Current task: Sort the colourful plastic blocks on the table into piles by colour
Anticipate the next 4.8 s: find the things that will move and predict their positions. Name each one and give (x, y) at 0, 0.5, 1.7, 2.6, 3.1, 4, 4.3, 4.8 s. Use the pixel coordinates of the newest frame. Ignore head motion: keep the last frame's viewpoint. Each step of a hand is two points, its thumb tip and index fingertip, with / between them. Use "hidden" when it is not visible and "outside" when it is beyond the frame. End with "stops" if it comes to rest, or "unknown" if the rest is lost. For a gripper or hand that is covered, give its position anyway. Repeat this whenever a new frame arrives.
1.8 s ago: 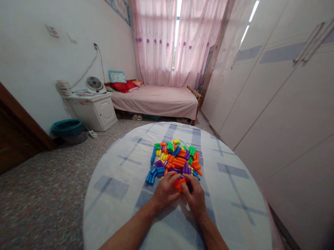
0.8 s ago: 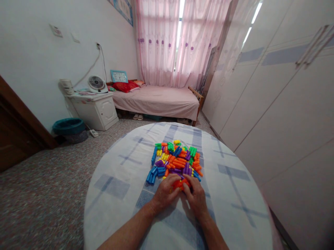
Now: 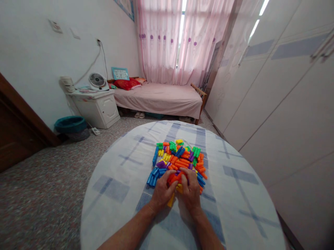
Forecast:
orange block: (175, 178) (175, 180) (145, 163) (144, 165) (144, 165) (144, 165) (145, 164) (140, 160)
long blue block: (156, 157) (156, 157) (156, 157) (180, 163) (184, 172) (183, 178) stops
yellow ridged block: hidden hidden hidden (192, 165) (195, 167) (197, 175) stops
left hand: (176, 181)/(176, 173) (177, 184)/(178, 172) (151, 158)/(149, 153) (174, 164)/(176, 162) (177, 171)/(180, 167) (169, 167)/(172, 162) (147, 163)/(148, 160) (148, 150)/(148, 147)
right hand: (186, 175)/(182, 169) (178, 179)/(176, 173) (203, 170)/(204, 166) (200, 171)/(201, 162) (198, 171)/(201, 162) (205, 169)/(204, 164) stops

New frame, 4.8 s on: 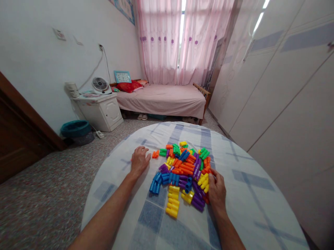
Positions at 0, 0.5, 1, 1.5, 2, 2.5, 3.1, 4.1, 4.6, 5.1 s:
orange block: (144, 166) (138, 162) stops
small orange block: (156, 154) (150, 150) (143, 153) (146, 156) stops
orange block: (169, 147) (169, 147) (169, 147) (170, 146) (166, 146) (138, 154) (137, 155) hidden hidden hidden
orange ridged block: hidden hidden hidden hidden hidden (172, 155) (173, 154) (138, 154) (133, 158) (133, 158)
small orange block: hidden hidden hidden hidden hidden hidden hidden (173, 155) (174, 156) (169, 149)
left hand: (150, 154)/(150, 150) (149, 154)/(152, 150) (144, 154)/(144, 149) (170, 147)/(172, 143) (169, 146)/(167, 144) (137, 153)/(138, 151) (174, 156)/(175, 152) (140, 152)/(140, 148) (175, 155)/(174, 155) (167, 151)/(167, 148)

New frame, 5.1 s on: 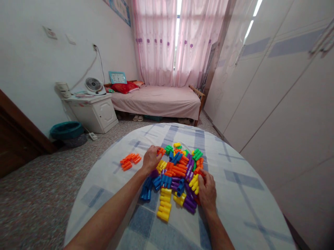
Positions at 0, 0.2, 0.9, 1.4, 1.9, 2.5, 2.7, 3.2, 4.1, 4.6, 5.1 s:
small orange block: (161, 151) (137, 147) (128, 157) (126, 157) (126, 157) (126, 157) hidden hidden hidden hidden hidden
orange block: (170, 174) (170, 174) (170, 174) (170, 174) (170, 174) (163, 163) (136, 155) (134, 159) (131, 161) hidden hidden
long orange block: (179, 171) (179, 171) (179, 171) (179, 171) (179, 171) (179, 171) (179, 171) (179, 171) (171, 163) (132, 151) (134, 153)
left hand: (159, 152)/(160, 150) (136, 151)/(139, 145) (132, 162)/(132, 156) (160, 170)/(163, 167) (174, 178)/(173, 174) (163, 165)/(162, 160) (141, 156)/(139, 152) (137, 160)/(137, 154) (170, 168)/(169, 162) (134, 152)/(130, 151) (160, 164)/(161, 160)

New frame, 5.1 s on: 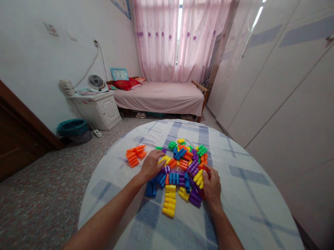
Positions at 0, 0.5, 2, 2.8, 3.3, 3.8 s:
orange block: (173, 164) (173, 164) (143, 161) stops
orange three-tube block: (183, 165) (183, 165) (182, 163) (144, 156) (140, 157) (140, 157)
long orange block: (188, 156) (188, 156) (188, 156) (188, 156) (189, 157) (155, 148)
left hand: (164, 159)/(165, 156) (173, 165)/(174, 159) (182, 167)/(181, 160) (150, 156)/(150, 150) (189, 158)/(190, 157) (155, 152)/(157, 145)

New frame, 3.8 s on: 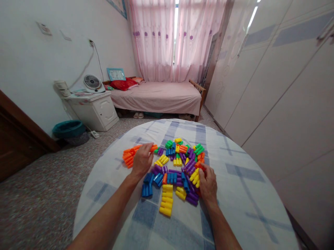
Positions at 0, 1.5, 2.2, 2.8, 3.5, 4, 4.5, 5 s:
long orange block: (136, 149) (136, 149) (136, 149) (136, 149) (136, 149) (137, 149) (138, 146) (140, 141)
orange block: (140, 162) (140, 162) (140, 162) (140, 162) (140, 162) (141, 161) (144, 155) (146, 148)
orange three-tube block: (137, 157) (137, 157) (137, 157) (137, 157) (137, 157) (139, 156) (141, 151) (143, 145)
long orange block: (152, 148) (129, 152) (129, 152) (129, 152) (129, 152) (130, 152) hidden hidden
blue three-tube block: (147, 190) (144, 189) (136, 189) (127, 188) (109, 187) stops
blue three-tube block: (149, 179) (150, 178) (146, 179) (145, 179) (143, 186) (138, 187) stops
left hand: (152, 152)/(155, 144) (151, 186)/(152, 171) (147, 184)/(149, 171) (135, 176)/(134, 172) (146, 187)/(148, 180) (141, 167)/(130, 150) (145, 159)/(133, 146) (147, 152)/(136, 140)

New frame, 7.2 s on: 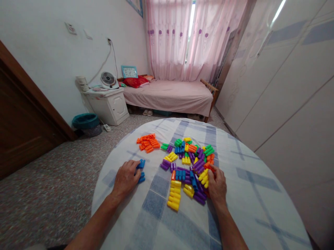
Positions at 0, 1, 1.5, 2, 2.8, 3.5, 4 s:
blue ridged block: (181, 175) (181, 175) (173, 168) (133, 167) (130, 167) stops
long blue block: (194, 181) (194, 181) (194, 181) (194, 181) (194, 182) (151, 159) (131, 158)
left hand: (139, 169)/(142, 164) (177, 183)/(180, 172) (171, 171)/(175, 166) (137, 163)/(137, 161) (196, 191)/(199, 181) (146, 156)/(145, 156) (126, 158)/(126, 158)

